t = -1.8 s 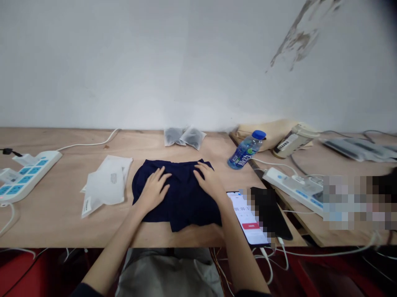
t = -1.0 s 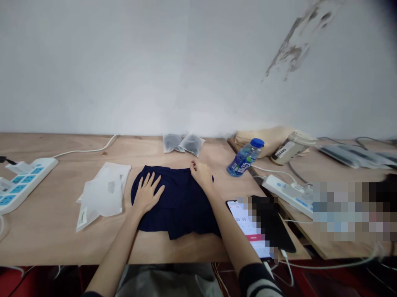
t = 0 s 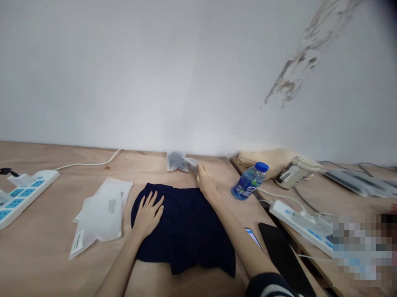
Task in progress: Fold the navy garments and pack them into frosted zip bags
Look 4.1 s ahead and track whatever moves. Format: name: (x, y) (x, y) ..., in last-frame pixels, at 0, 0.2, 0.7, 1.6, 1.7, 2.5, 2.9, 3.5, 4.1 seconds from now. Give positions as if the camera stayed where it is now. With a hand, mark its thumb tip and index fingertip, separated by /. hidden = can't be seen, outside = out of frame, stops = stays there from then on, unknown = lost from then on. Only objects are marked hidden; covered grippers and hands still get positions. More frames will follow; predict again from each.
frosted zip bag: (193, 167) (192, 174) (183, 228) (179, 235) (178, 233) (180, 237) (175, 236) (178, 230) (101, 217)
black shorts: hidden hidden hidden hidden hidden (179, 228) (175, 228) (177, 226) (185, 220)
left hand: (161, 207)/(164, 196) (161, 206)/(164, 196) (147, 204)/(161, 207) (161, 216)/(160, 219) (159, 215)/(157, 218) (151, 219)/(153, 218) (154, 228)/(158, 219) (160, 226)/(160, 229) (85, 211)/(76, 205)
right hand: (200, 171)/(197, 166) (215, 169)/(213, 165) (211, 213)/(208, 211) (176, 211)/(172, 214) (183, 210)/(179, 213) (197, 224)/(188, 219) (185, 229)/(181, 224) (183, 222)/(178, 217) (198, 213)/(198, 212)

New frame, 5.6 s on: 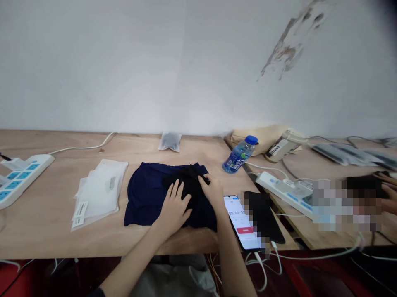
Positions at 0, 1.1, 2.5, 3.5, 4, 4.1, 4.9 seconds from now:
black shorts: (187, 183) (175, 190) (179, 196) (170, 189) stops
left hand: (192, 206)/(193, 197) (150, 189)/(151, 187) (152, 175)/(154, 163) (161, 200)/(164, 184) stops
right hand: (200, 175)/(199, 179) (205, 183)/(205, 183) (206, 170)/(209, 161) (194, 173)/(195, 166) (177, 151)/(177, 144) (177, 150)/(177, 144) (178, 148)/(177, 149)

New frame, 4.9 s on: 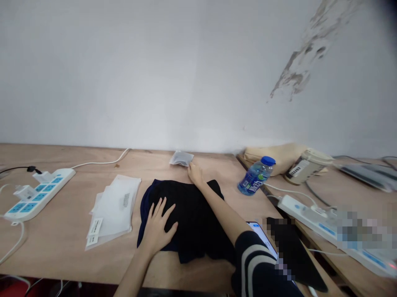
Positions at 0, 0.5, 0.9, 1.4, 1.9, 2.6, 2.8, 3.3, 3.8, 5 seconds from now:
frosted zip bag: (182, 158) (192, 178) (187, 232) (195, 220) (195, 213) (185, 218) (187, 215) (189, 217) (183, 218) (117, 209)
navy shorts: hidden hidden hidden hidden hidden hidden hidden (189, 221) (184, 218) (183, 210)
left hand: (172, 221)/(175, 204) (158, 209)/(149, 194) (160, 214)/(174, 218) (171, 211)/(173, 208) (178, 207)/(178, 201) (170, 208)/(168, 211) (162, 205)/(160, 209) (167, 209)/(169, 208) (165, 210)/(167, 203) (103, 196)/(96, 191)
right hand: (190, 166)/(188, 167) (216, 182)/(216, 185) (214, 227)/(215, 233) (220, 232)/(219, 237) (210, 206)/(206, 194) (195, 202)/(191, 205) (212, 200)/(209, 202) (209, 213)/(205, 210) (192, 218)/(187, 213) (194, 212)/(193, 209)

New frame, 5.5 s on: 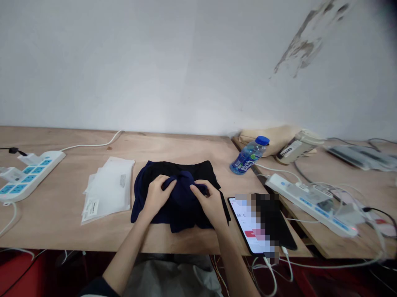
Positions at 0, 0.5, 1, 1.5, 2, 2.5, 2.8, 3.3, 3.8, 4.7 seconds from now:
navy shorts: (182, 191) (179, 190) (179, 193) (179, 196) (185, 199) (180, 195) (181, 197) (196, 207) (184, 198) (179, 193)
left hand: (176, 180)/(175, 180) (153, 196)/(151, 182) (156, 180)/(158, 177) (144, 203)/(148, 188) (188, 181)/(198, 172) (164, 171)/(164, 172) (156, 172)/(156, 172) (138, 159)/(142, 161) (161, 161)/(161, 159) (171, 183)/(164, 167)
right hand: (194, 185)/(195, 184) (210, 190)/(210, 185) (203, 210)/(197, 211) (206, 189)/(203, 183) (202, 175)/(196, 172) (201, 179)/(201, 180) (214, 173)/(212, 176) (238, 164)/(229, 163) (208, 164)/(208, 164) (191, 181)/(198, 171)

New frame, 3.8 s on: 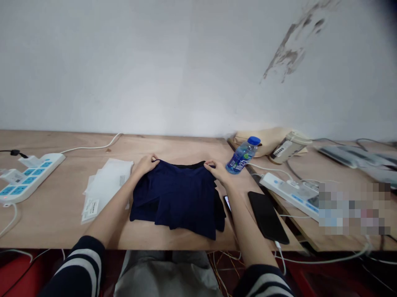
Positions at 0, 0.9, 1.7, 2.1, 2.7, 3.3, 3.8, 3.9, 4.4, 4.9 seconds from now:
left hand: (159, 161)/(159, 160) (169, 182)/(162, 168) (175, 201)/(164, 176) (175, 204)/(164, 180) (168, 196)/(161, 179) (162, 192)/(161, 181) (159, 192)/(163, 184) (159, 192)/(163, 183) (158, 191)/(161, 179) (156, 166)/(159, 160)
right hand: (204, 163)/(205, 164) (188, 180)/(195, 171) (187, 185)/(195, 172) (187, 190)/(193, 177) (192, 194)/(193, 184) (197, 193)/(194, 189) (194, 194)/(192, 192) (193, 194)/(190, 190) (188, 197)/(185, 184) (183, 172)/(179, 163)

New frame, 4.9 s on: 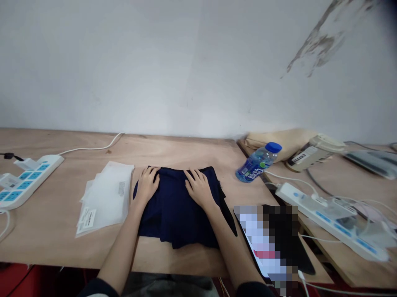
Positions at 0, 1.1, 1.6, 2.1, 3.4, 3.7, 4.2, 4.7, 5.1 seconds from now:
navy shorts: (179, 205) (179, 205) (177, 213) (177, 226) (179, 211) (179, 205) (178, 202) stops
left hand: (157, 173)/(161, 166) (148, 164)/(146, 167) (137, 193)/(138, 190) (125, 236)/(131, 231) (156, 187)/(157, 186) (161, 188)/(162, 181) (168, 203)/(158, 180) stops
right hand: (187, 179)/(183, 169) (206, 172)/(203, 171) (213, 208)/(210, 202) (215, 252)/(220, 238) (198, 189)/(203, 191) (197, 182)/(197, 178) (195, 196)/(200, 183) (205, 191)/(203, 179) (208, 187)/(208, 187)

